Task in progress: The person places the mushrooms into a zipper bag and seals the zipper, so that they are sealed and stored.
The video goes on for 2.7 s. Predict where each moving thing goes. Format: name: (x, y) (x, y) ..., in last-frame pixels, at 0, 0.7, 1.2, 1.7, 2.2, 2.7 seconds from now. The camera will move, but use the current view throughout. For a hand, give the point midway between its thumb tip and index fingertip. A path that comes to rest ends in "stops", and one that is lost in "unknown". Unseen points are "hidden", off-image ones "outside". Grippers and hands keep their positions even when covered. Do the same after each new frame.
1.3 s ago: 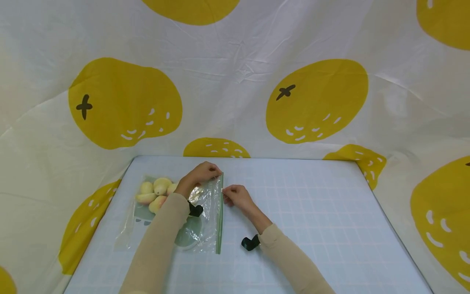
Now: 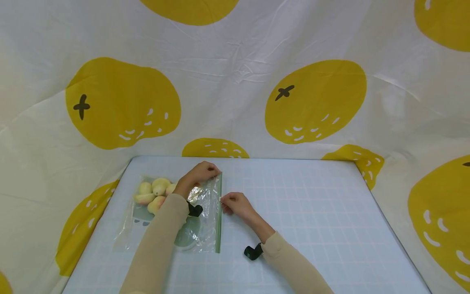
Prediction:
right hand: (220, 203) (219, 211) (219, 220) (219, 231) (221, 245) (221, 251)

